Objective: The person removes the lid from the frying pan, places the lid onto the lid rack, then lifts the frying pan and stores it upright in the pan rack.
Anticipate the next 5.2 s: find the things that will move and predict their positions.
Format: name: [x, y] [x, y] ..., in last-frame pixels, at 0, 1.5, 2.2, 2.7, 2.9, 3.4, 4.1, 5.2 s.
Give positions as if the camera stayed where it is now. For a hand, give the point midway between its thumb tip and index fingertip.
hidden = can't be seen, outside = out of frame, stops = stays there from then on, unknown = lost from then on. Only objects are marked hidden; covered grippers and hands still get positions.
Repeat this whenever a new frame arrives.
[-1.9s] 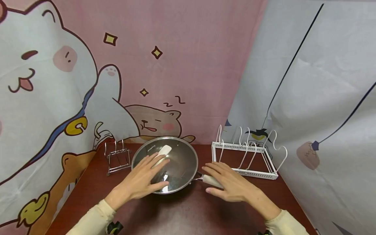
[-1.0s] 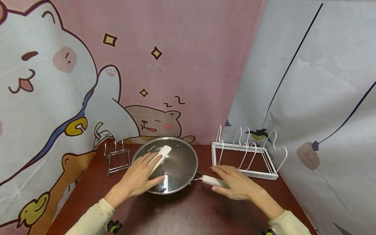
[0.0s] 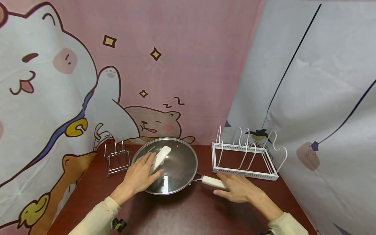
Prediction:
right hand: [220, 183] [223, 190] stops

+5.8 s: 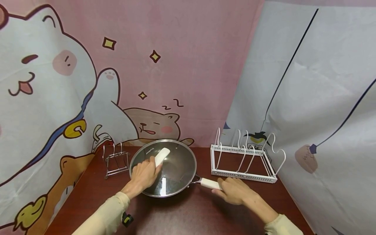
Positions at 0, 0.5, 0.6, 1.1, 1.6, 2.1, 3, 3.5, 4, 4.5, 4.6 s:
glass lid with white handle: [163, 167] [163, 166] [163, 166] [163, 165] [163, 165] [164, 164] [164, 162] [163, 161] [163, 160] stops
left hand: [160, 165] [160, 164] [160, 164] [160, 163] [159, 163] [159, 162] [159, 160] [159, 159] [158, 159] stops

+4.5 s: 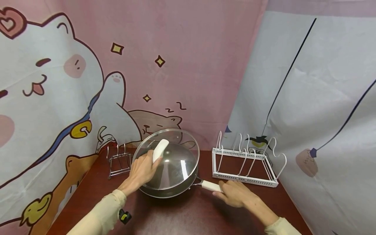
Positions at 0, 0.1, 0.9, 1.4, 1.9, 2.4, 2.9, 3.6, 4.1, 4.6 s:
glass lid with white handle: [166, 159] [166, 159] [166, 156] [167, 155] [167, 153] [169, 151] stops
left hand: [161, 158] [161, 157] [160, 155] [160, 154] [161, 153] stops

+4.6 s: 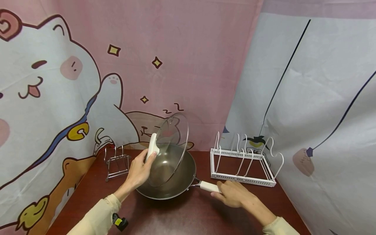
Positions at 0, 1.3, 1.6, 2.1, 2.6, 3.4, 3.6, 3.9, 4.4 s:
glass lid with white handle: [166, 149] [164, 150] [164, 150] [163, 150] [162, 150] [158, 145] [156, 144] [152, 141] [146, 140]
left hand: [158, 151] [159, 155] [159, 156] [158, 157] [157, 157] [153, 155] [151, 153] [148, 151] [142, 150]

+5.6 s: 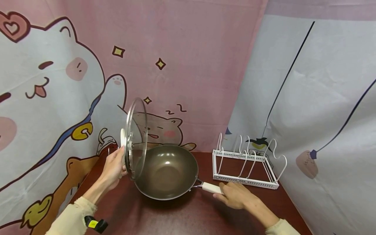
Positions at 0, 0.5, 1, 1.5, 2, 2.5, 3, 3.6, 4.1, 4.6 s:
glass lid with white handle: [136, 140] [129, 139] [124, 138] [119, 137] [114, 137] [112, 136] stops
left hand: [132, 148] [126, 149] [120, 151] [115, 151] [113, 150] [110, 149] [110, 145] stops

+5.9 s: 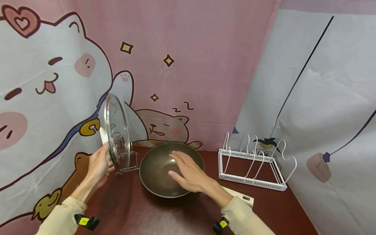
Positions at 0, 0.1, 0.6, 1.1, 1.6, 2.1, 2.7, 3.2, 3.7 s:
glass lid with white handle: [117, 134] [117, 134] [117, 135] [117, 135] [116, 134] [113, 134] [111, 134] [109, 135] [108, 135]
left hand: [113, 144] [113, 144] [113, 145] [113, 145] [111, 144] [109, 144] [108, 142] [106, 143] [105, 144]
right hand: [173, 164] [171, 163] [162, 159] [154, 153] [147, 153] [142, 153] [139, 152] [137, 150] [136, 151]

